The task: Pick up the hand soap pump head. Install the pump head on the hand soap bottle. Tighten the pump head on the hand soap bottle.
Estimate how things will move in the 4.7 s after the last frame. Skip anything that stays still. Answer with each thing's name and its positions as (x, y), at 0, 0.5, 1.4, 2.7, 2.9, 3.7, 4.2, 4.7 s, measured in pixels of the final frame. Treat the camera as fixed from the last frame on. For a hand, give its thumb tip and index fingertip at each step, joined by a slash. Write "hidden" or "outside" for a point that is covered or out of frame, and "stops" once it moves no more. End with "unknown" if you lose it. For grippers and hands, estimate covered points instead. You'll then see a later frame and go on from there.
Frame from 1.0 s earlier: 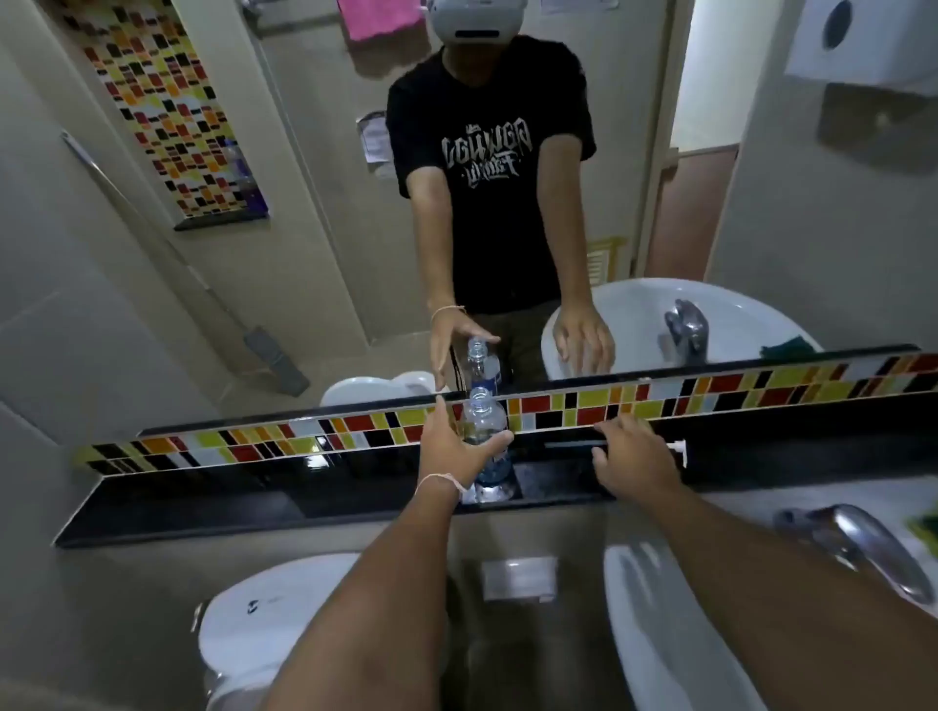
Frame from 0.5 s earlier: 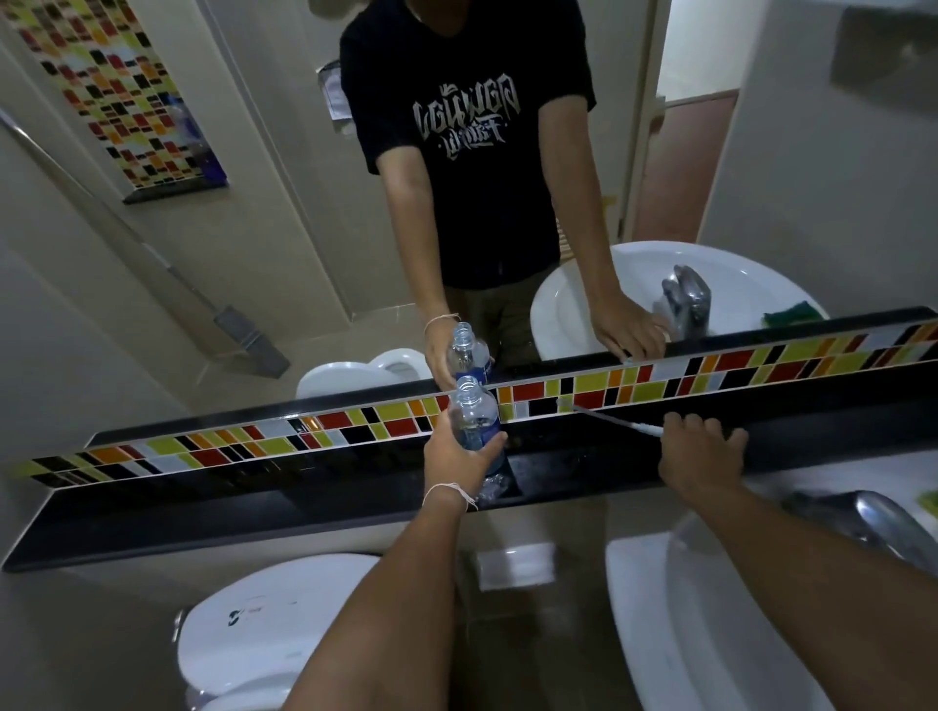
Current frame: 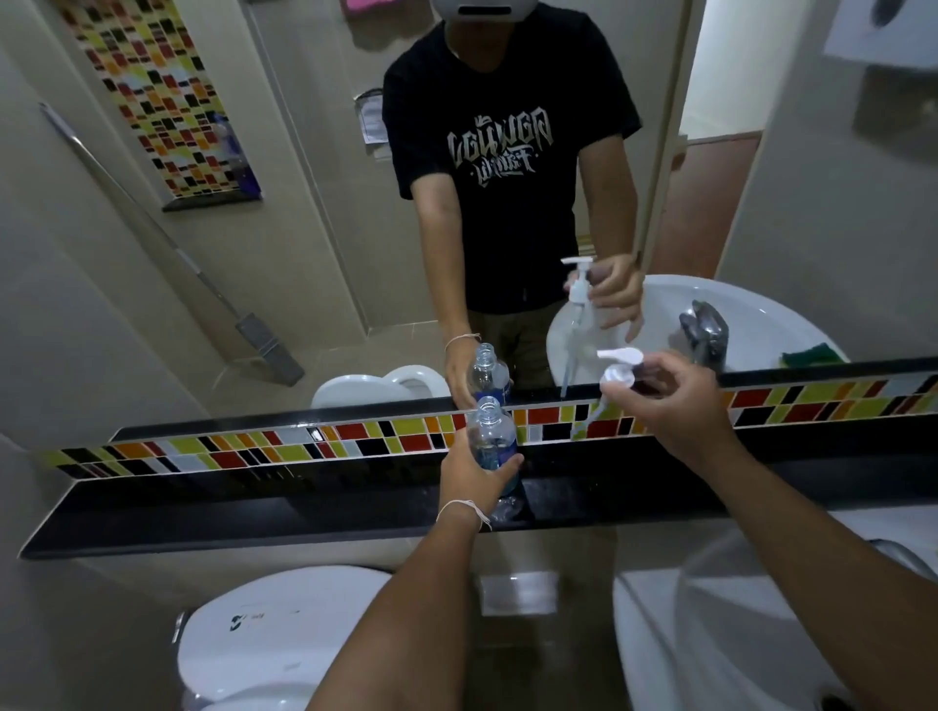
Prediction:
white soap pump head with tube: (616, 377) (533, 306) (490, 397) (494, 400) (498, 401) (499, 403) (490, 404) (485, 409)
left hand: (520, 459)/(486, 427) (525, 461)/(492, 431) (523, 460)/(497, 425) (529, 470)/(498, 426) (528, 470)/(502, 430) (529, 473)/(505, 431) (522, 473)/(498, 432) (520, 478)/(498, 438)
right hand: (605, 390)/(617, 375) (527, 316)/(538, 294) (472, 426)/(499, 398) (470, 411)/(503, 393) (489, 412)/(501, 393) (456, 417)/(499, 392) (454, 418)/(489, 391) (455, 419)/(485, 404)

